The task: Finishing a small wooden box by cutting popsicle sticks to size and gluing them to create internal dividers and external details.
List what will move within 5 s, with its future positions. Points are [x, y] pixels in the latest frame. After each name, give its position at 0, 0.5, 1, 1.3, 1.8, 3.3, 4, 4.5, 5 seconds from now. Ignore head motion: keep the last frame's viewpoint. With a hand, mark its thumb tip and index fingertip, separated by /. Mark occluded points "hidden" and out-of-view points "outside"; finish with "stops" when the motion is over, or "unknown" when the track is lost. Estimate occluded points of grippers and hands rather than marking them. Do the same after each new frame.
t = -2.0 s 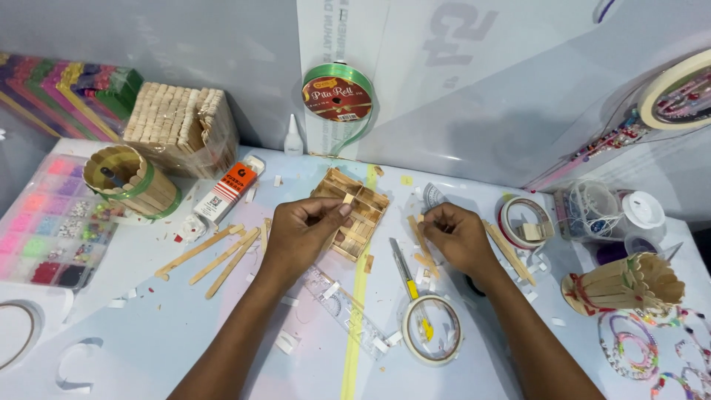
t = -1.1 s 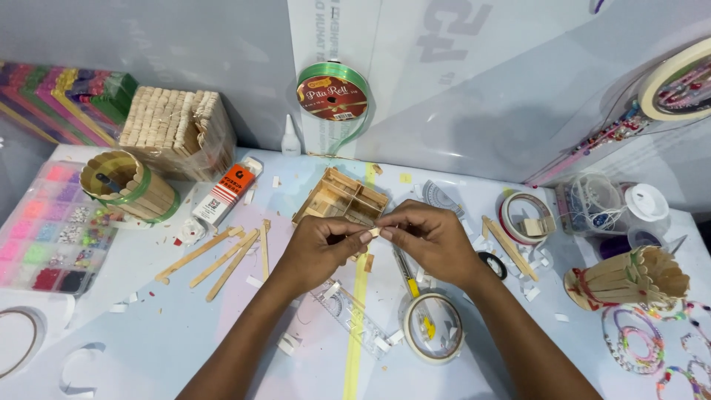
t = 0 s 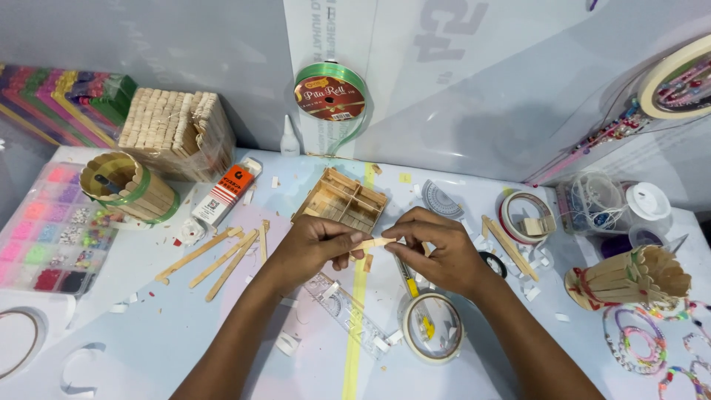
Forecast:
wooden popsicle stick: [358, 244] [355, 243] [356, 242] [356, 243] [355, 244] [360, 238] [368, 224] [275, 221] [252, 239]
short cut piece of popsicle stick: [383, 241] [382, 242] [385, 242] [384, 244] [385, 244] [394, 239] [399, 229] [444, 212] [425, 240]
left hand: [360, 238]/[367, 238] [363, 243]/[372, 238] [370, 244]/[374, 240] [367, 245]/[372, 242] [368, 244]/[373, 244] [384, 249]/[386, 238] [368, 225]/[369, 225] [264, 212]/[265, 222] [329, 225]/[329, 211]
right hand: [390, 244]/[382, 234] [388, 246]/[380, 236] [390, 247]/[382, 237] [387, 249]/[379, 239] [386, 248]/[380, 238] [395, 243]/[390, 232] [401, 232]/[398, 219] [449, 221]/[448, 205] [431, 251]/[431, 238]

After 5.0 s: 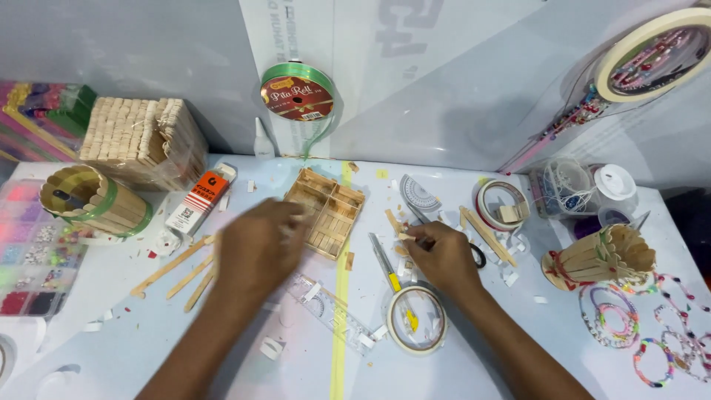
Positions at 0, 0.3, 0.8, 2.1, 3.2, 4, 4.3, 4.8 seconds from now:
wooden popsicle stick: [229, 245] [217, 256] stops
wooden popsicle stick: [394, 224] [394, 224] [392, 229] [363, 216] [363, 231] [362, 238] [368, 233] [387, 234]
short cut piece of popsicle stick: [404, 236] [405, 243] [402, 238] [377, 217] [370, 230] [367, 237] [369, 233] [373, 236]
left hand: [306, 226]/[305, 212] [373, 211]/[381, 212] [374, 216]/[376, 212] [355, 214]/[354, 203] [365, 233]/[366, 207] [363, 235]/[364, 214] [360, 229]/[355, 207] [362, 234]/[362, 220]
right hand: [411, 246]/[410, 233] [405, 247]/[405, 239] [405, 244]/[403, 238] [383, 224]/[378, 213] [373, 233]/[366, 226] [367, 240]/[359, 236] [373, 235]/[364, 229] [385, 236]/[376, 233]

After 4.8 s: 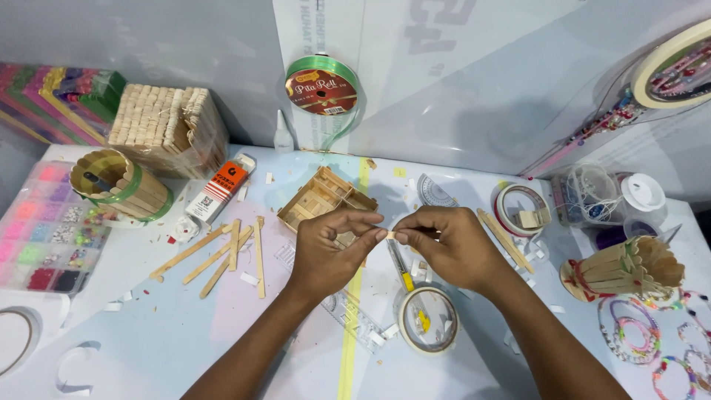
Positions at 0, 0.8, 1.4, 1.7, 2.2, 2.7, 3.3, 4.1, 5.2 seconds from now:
black-handled scissors: [484, 255] [484, 255] [484, 255] [466, 246] [478, 244] [438, 280] [409, 264] stops
wooden popsicle stick: [405, 233] [405, 232] [395, 214] [399, 214] [401, 211] [407, 212] [424, 226] stops
short cut piece of popsicle stick: [390, 234] [384, 234] [365, 224] [366, 224] [368, 222] [372, 225] [388, 237] stops
left hand: [379, 232]/[380, 218] [381, 238]/[386, 235] [355, 227]/[364, 222] [357, 228]/[365, 222] [358, 228]/[365, 221] [371, 227]/[372, 225] [385, 239]/[387, 237] stops
right hand: [402, 234]/[393, 231] [397, 231]/[386, 233] [484, 248]/[476, 230] [479, 276]/[472, 248] [483, 273]/[479, 241] [443, 322]/[432, 286] [400, 298]/[397, 270] [395, 289]/[391, 269] [393, 293]/[394, 268]

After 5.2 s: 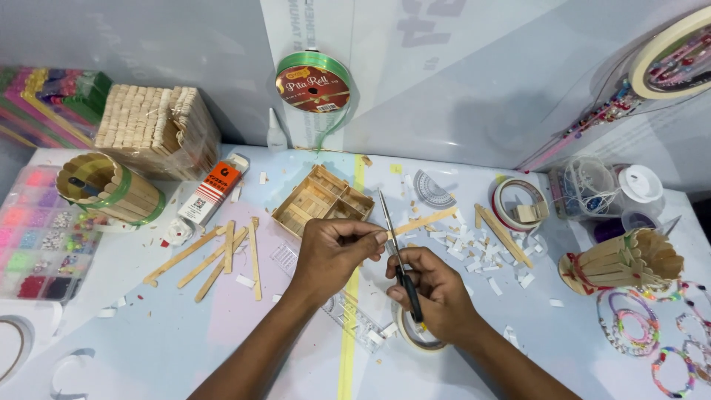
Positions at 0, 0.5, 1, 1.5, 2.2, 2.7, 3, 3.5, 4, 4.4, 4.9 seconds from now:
black-handled scissors: [400, 264] [405, 274] [446, 230] [466, 191] [487, 171] [478, 165] [478, 163] [467, 163] [446, 159] [436, 158] [430, 158]
wooden popsicle stick: [421, 222] [423, 154] hidden hidden hidden hidden hidden hidden hidden hidden hidden
short cut piece of popsicle stick: [386, 236] [393, 247] [354, 208] [351, 205] [367, 236] [376, 256] [382, 267] stops
left hand: [386, 237]/[387, 233] [396, 247]/[397, 244] [352, 210]/[357, 203] [350, 205]/[353, 198] [394, 268]/[406, 263] [402, 221]/[404, 201] [413, 187]/[400, 163] [413, 172]/[398, 162] [384, 172]/[383, 162] [372, 173]/[366, 174] [377, 170]/[380, 157]
right hand: [391, 291]/[391, 265] [386, 292]/[400, 291] [442, 258]/[456, 234] [466, 215]/[472, 198] [473, 190]/[493, 181] [473, 185]/[481, 181] [472, 182]/[479, 177] [463, 185]/[472, 178] [436, 181]/[448, 173] [428, 181]/[440, 172] [426, 182]/[435, 165]

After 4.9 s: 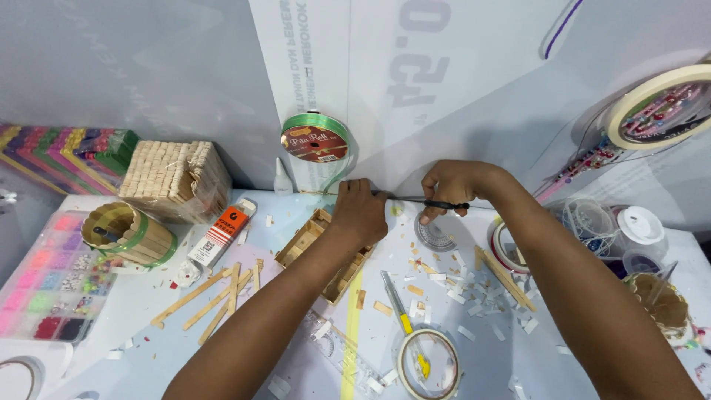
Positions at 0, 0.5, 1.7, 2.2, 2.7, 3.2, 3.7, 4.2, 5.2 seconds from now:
wooden popsicle-stick box with dividers: [322, 256] [322, 256] [322, 256] [322, 256] [322, 256] [322, 256] [322, 256] [322, 256] [304, 278]
black-handled scissors: [427, 201] [426, 202] [408, 211] [408, 209] [411, 210] [425, 214] [464, 229] [467, 284] [442, 289]
left hand: [377, 212]/[381, 200] [384, 215]/[381, 193] [395, 215]/[380, 198] [398, 206]/[379, 198] [401, 212]/[380, 204] [402, 232]/[391, 209] [397, 253]/[391, 231] [373, 248]/[380, 237] [296, 249]/[304, 238]
right hand: [423, 224]/[433, 208] [427, 224]/[442, 207] [408, 233]/[401, 213] [409, 236]/[395, 211] [409, 239]/[398, 223] [424, 237]/[415, 230] [456, 252]/[451, 239] [467, 315]/[474, 282] [377, 319]/[375, 312]

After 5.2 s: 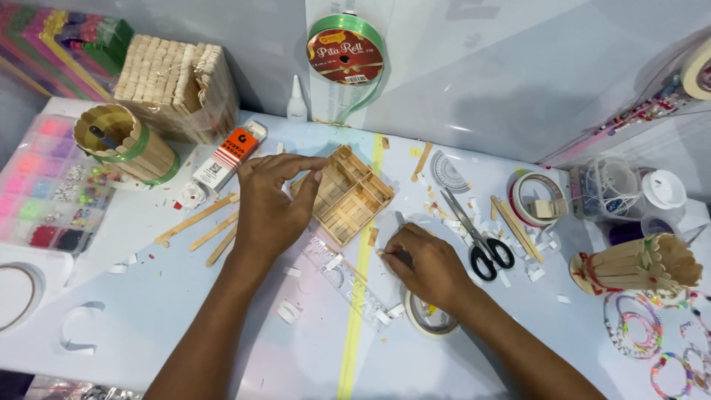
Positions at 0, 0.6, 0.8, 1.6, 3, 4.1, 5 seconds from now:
wooden popsicle-stick box with dividers: [345, 197] [370, 198] [365, 198] [312, 207] [346, 203] [331, 176] [356, 179]
yellow utility knife: [402, 226] [402, 226] [402, 226] [431, 246] [442, 236] [458, 216] [454, 219]
short cut piece of popsicle stick: [383, 254] [397, 239] [389, 243] stops
left hand: [317, 176]/[328, 164] [342, 197]/[353, 188] [324, 187]/[334, 179] [281, 175]/[287, 158] [302, 170]/[311, 166] [271, 152]/[271, 148] [288, 158]/[292, 153]
right hand: [389, 257]/[387, 251] [414, 241]/[406, 234] [434, 231]/[431, 221] [425, 261]/[441, 258] [440, 246]/[451, 246] [454, 232]/[464, 227] [456, 226]/[457, 226]

